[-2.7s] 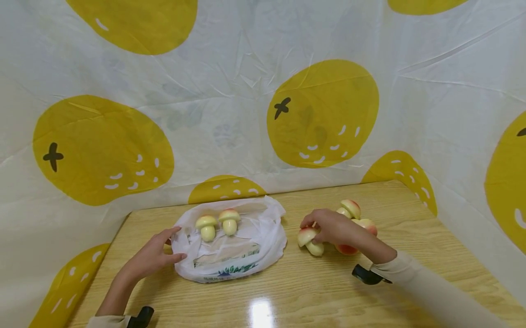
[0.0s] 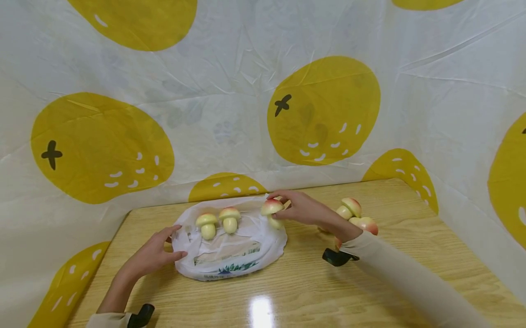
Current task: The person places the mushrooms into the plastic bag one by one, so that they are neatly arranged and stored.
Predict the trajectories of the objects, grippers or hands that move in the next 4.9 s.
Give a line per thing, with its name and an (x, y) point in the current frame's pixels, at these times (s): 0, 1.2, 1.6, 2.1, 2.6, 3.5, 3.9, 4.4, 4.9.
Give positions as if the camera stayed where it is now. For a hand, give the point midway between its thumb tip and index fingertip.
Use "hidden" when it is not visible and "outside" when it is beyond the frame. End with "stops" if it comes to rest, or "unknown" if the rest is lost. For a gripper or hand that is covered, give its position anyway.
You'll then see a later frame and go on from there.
cream toy mushroom with red-tipped cap: (273, 213) (249, 212) (250, 213) stops
right hand: (275, 209) (251, 208) (252, 209) (252, 211) (254, 210) (260, 208) (271, 205) (288, 204) (306, 204)

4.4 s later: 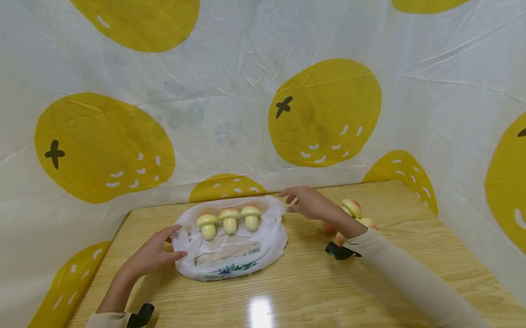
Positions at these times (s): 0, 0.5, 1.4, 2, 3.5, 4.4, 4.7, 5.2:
cream toy mushroom with red-tipped cap: (328, 225) (328, 225) (328, 225) (326, 221) (318, 221) stops
right hand: (289, 205) (307, 205) (337, 213) (339, 215) (321, 217) stops

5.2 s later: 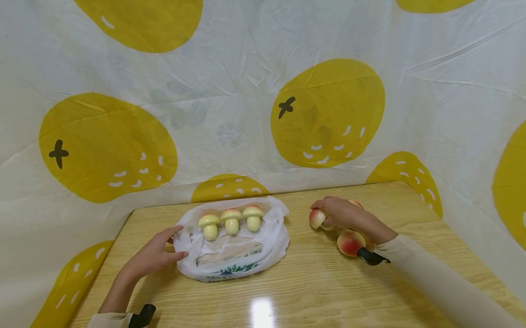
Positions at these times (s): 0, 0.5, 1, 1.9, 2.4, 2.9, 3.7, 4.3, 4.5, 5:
cream toy mushroom with red-tipped cap: (320, 219) (318, 217) (310, 212) (278, 203) (266, 208) (269, 212) stops
right hand: (324, 217) (321, 216) (312, 210) (281, 200) (270, 205) (274, 209) stops

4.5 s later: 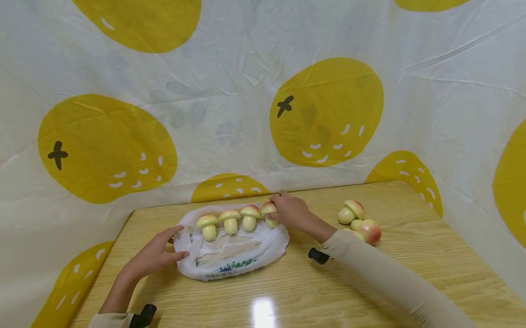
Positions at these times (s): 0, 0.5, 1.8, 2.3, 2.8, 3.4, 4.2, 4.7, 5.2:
right hand: (274, 211) (274, 211) (259, 214) (261, 213) (276, 211) (299, 207) (326, 206) (340, 204) (352, 207)

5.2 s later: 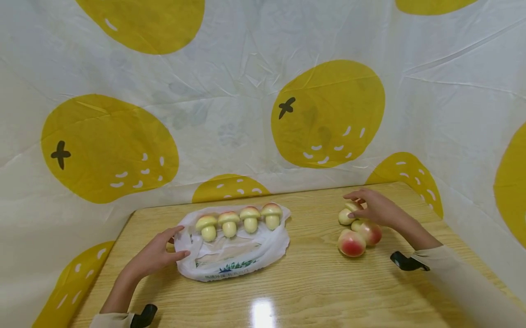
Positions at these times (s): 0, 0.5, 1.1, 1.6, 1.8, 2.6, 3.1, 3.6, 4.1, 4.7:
cream toy mushroom with red-tipped cap: (350, 212) (350, 213) (349, 212) (347, 212) (347, 212) (343, 210) (336, 204) (320, 201) (304, 202) (284, 204)
right hand: (352, 208) (356, 209) (352, 206) (351, 206) (351, 206) (345, 204) (338, 197) (322, 195) (306, 196) (285, 200)

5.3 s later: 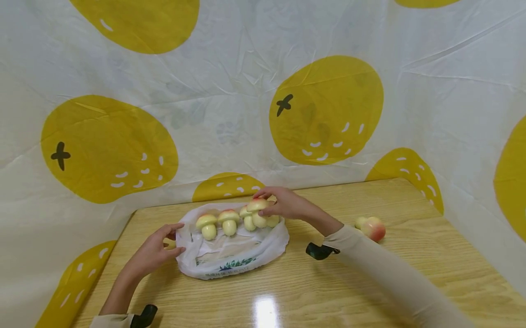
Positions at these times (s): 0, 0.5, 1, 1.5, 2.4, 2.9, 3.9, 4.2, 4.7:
cream toy mushroom with red-tipped cap: (259, 212) (244, 219) (229, 226) (219, 236) (211, 248) stops
right hand: (260, 208) (244, 215) (230, 222) (220, 233) (211, 245) (211, 246) (228, 237) (238, 233) (251, 229)

